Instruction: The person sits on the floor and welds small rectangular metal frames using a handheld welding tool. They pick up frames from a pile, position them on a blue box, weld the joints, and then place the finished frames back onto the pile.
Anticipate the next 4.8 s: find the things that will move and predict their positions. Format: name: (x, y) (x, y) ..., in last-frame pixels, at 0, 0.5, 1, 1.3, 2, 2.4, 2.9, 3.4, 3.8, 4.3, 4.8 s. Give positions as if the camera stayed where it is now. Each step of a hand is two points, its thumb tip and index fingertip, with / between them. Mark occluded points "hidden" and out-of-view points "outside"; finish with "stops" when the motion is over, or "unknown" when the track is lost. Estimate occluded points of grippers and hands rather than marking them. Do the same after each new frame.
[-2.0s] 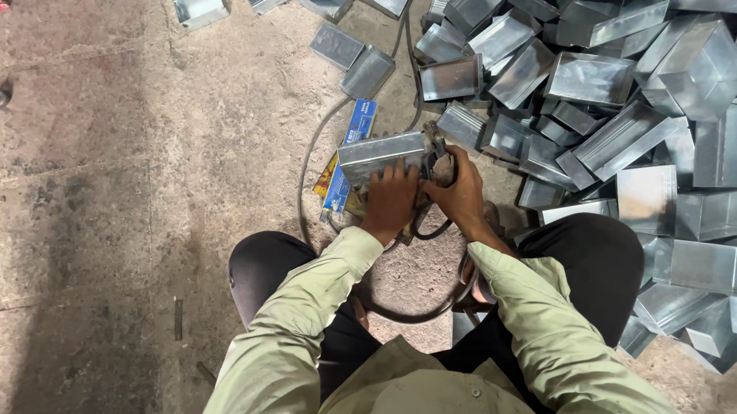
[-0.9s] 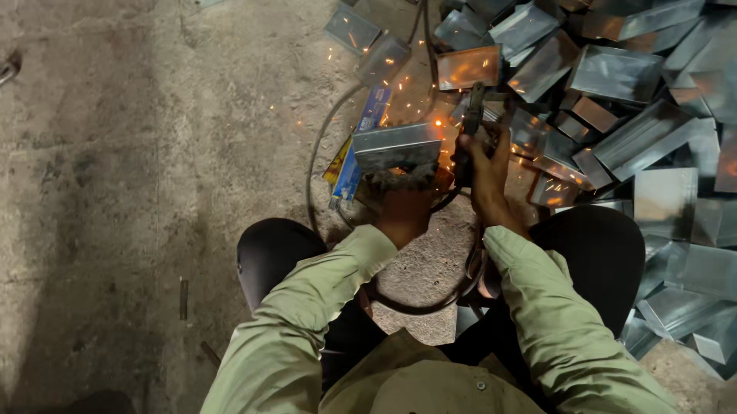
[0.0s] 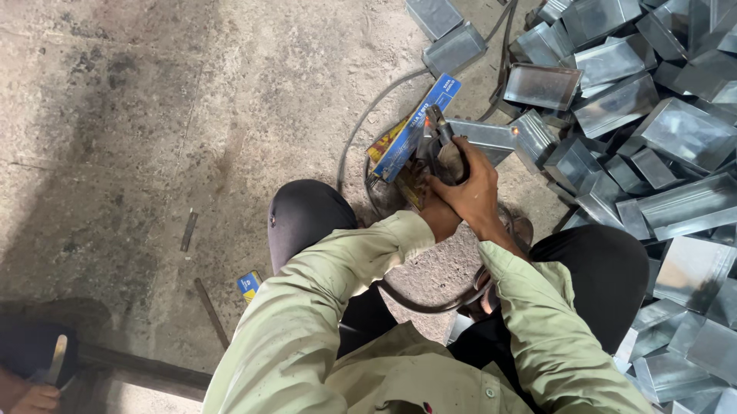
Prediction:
handheld welding electrode holder: (443, 147) (443, 146) (444, 145) (444, 145) (443, 143) (486, 127) (547, 146) (585, 158) (566, 162) (531, 156) (519, 155)
small rectangular metal frame: (472, 140) (473, 140) (475, 140) (476, 140) (477, 137) (460, 139) (462, 131) (461, 130) (460, 141) (466, 119) (466, 113)
left hand: (454, 219)/(462, 197) (459, 215)/(471, 193) (453, 223)/(460, 206) (454, 222)/(462, 203) (458, 207)/(462, 195) (458, 212)/(460, 205) (467, 136)/(476, 108) (469, 156)/(463, 146) (452, 118)/(457, 113) (457, 137)/(469, 113) (452, 147)/(465, 114)
right hand: (431, 180)/(455, 137) (430, 179)/(454, 136) (431, 178)/(456, 137) (432, 178)/(457, 135) (430, 172)/(450, 134) (464, 154)/(500, 120) (572, 157)/(558, 135) (605, 170)/(595, 149) (568, 178)/(580, 159) (502, 175)/(543, 151) (495, 172)/(534, 146)

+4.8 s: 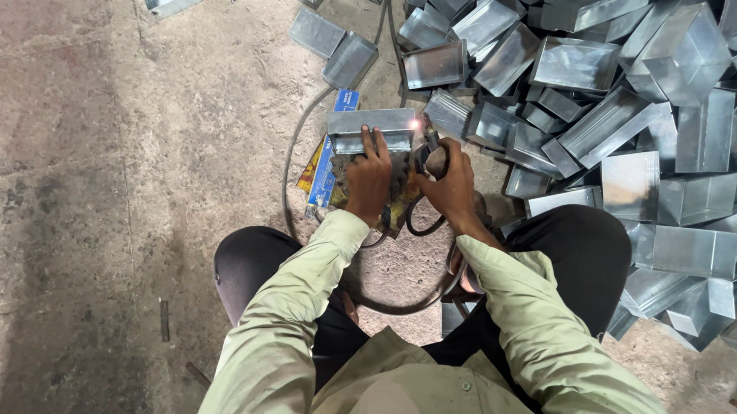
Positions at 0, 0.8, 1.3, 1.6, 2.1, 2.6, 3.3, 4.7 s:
handheld welding electrode holder: (431, 152) (429, 149) (433, 149) (439, 133) (354, 140) (358, 134) (358, 135) (452, 99)
small rectangular metal frame: (372, 130) (370, 128) (372, 127) (372, 131) (398, 118) (399, 113) (394, 114) (377, 119)
left hand: (372, 164)/(370, 132) (375, 162)/(372, 131) (385, 169)/(384, 154) (385, 167)/(375, 151) (403, 169)/(397, 154) (393, 159)/(386, 147) (405, 170)/(402, 161) (335, 236)/(328, 237)
right hand: (417, 175)/(441, 139) (417, 176)/(438, 139) (420, 176)/(440, 141) (418, 161)/(449, 123) (358, 170)/(368, 120) (358, 163)/(373, 120) (358, 160)/(369, 124) (477, 106)/(444, 103)

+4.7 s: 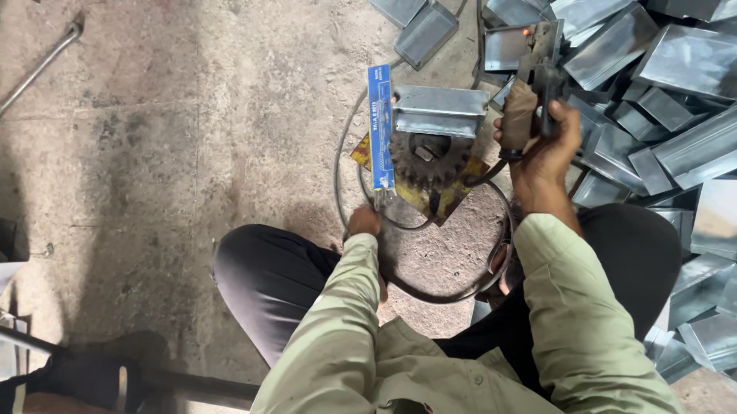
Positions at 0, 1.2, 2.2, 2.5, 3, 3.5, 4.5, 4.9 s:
handheld welding electrode holder: (532, 92) (598, 154) (524, 125) (570, 103) (553, 114) (552, 112) (679, 168) (720, 156)
small rectangular metal frame: (439, 112) (439, 112) (439, 112) (439, 112) (439, 112) (439, 112) (451, 113) (410, 63)
thin welding rod: hidden (405, 235) (362, 69) (404, 97) (427, 84) (407, 79) outside outside
left hand: (380, 213)/(373, 213) (415, 239)/(425, 238) (376, 96)/(359, 66) (408, 104)/(413, 92) (422, 94)/(431, 75) (419, 97)/(434, 63) (452, 106)/(453, 102) (370, 20)/outside
right hand: (560, 104)/(522, 95) (606, 144)/(586, 139) (525, 147)/(559, 106) (548, 136)/(567, 96) (546, 154)/(538, 111) (540, 146)/(553, 106) (669, 166)/(662, 161) (715, 157)/(703, 149)

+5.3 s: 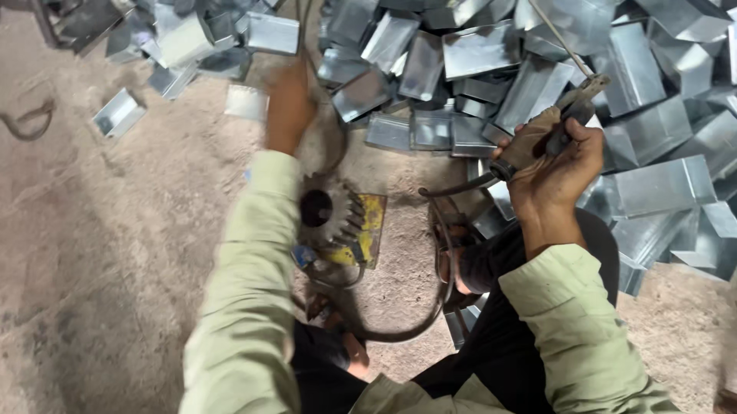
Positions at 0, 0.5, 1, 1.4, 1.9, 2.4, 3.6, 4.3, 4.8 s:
handheld welding electrode holder: (550, 130) (568, 112) (570, 106) (524, 122) (442, 160) (411, 218) (401, 221) stops
small rectangular metal frame: hidden hidden hidden (416, 143) (306, 205) (286, 201) (268, 200) stops
thin welding rod: (555, 32) (577, 6) outside (522, 20) (352, 110) (335, 169) (325, 178) stops
left hand: (311, 96)/(302, 54) (511, 140)/(517, 116) (524, 147)/(520, 136) (390, 161)/(388, 151) (284, 202)/(281, 188) (287, 210)/(272, 183) (246, 192)/(233, 178) stops
right hand: (580, 125)/(545, 120) (567, 132)/(565, 114) (564, 136)/(575, 87) (529, 147)/(510, 120) (417, 188)/(456, 148) (397, 248)/(420, 196) (396, 252)/(407, 201) stops

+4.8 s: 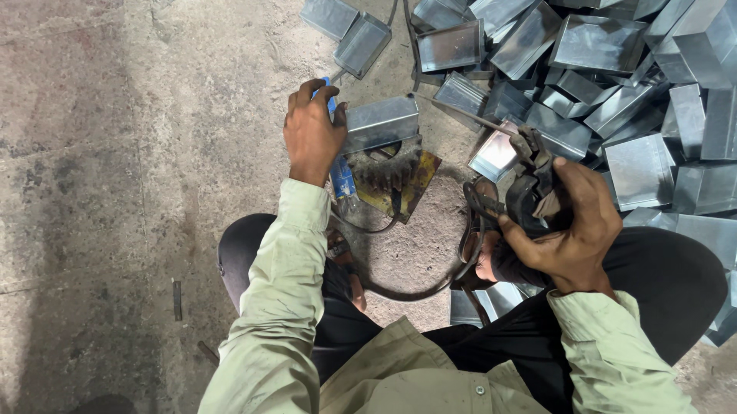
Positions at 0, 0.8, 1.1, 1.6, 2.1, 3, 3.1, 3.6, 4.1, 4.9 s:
handheld welding electrode holder: (537, 182) (579, 170) (538, 183) (536, 184) (539, 179) (537, 177) (538, 177) (555, 176) (478, 186) (448, 177)
thin welding rod: (465, 114) (503, 91) (469, 114) (463, 115) (469, 114) (470, 112) (464, 113) (490, 104) (392, 125) (366, 125)
left hand: (342, 110)/(334, 93) (349, 115)/(342, 103) (340, 111)/(336, 100) (338, 109)/(333, 99) (339, 110)/(334, 99) (335, 105)/(328, 91) (338, 108)/(329, 96) (329, 97)/(319, 83) (248, 80)/(238, 66) (250, 81)/(239, 68)
right hand: (507, 214)/(558, 159) (536, 198)/(608, 157) (509, 213)/(565, 163) (508, 214)/(561, 161) (507, 213)/(556, 164) (506, 211)/(561, 160) (503, 208)/(558, 161) (514, 208)/(571, 172) (451, 218)/(496, 166) (427, 212)/(457, 158)

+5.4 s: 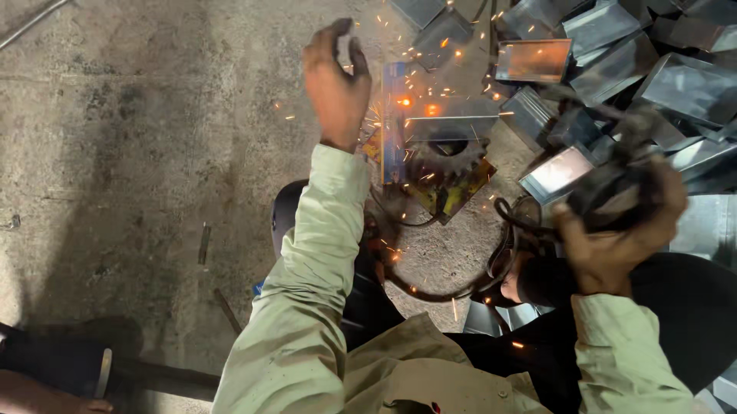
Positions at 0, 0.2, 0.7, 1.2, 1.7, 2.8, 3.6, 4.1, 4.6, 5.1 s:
handheld welding electrode holder: (616, 170) (667, 167) (680, 181) (664, 186) (631, 201) (627, 196) (659, 186) (547, 182) (534, 174) (529, 176)
small rectangular metal frame: (451, 117) (452, 120) (438, 129) (440, 143) (433, 107) (430, 107) (436, 97) (452, 110) stops
thin welding rod: (553, 92) (591, 67) (602, 76) (595, 94) (570, 117) (562, 118) (604, 97) (476, 110) (458, 111) (462, 112)
left hand: (356, 48)/(349, 26) (440, 115)/(441, 76) (441, 145)/(445, 145) (419, 122)/(424, 119) (429, 122)/(432, 100) (433, 137)/(436, 104) (441, 138)/(438, 125) (447, 152)/(441, 148) (446, 150)/(440, 147) (470, 170)/(464, 150)
right hand: (558, 209)/(644, 172) (596, 204)/(703, 168) (609, 205)/(721, 178) (602, 210)/(704, 179) (587, 223)/(669, 180) (582, 221)/(660, 176) (597, 213)/(694, 176) (511, 210)/(569, 158) (502, 206)/(555, 154) (497, 206)/(554, 155)

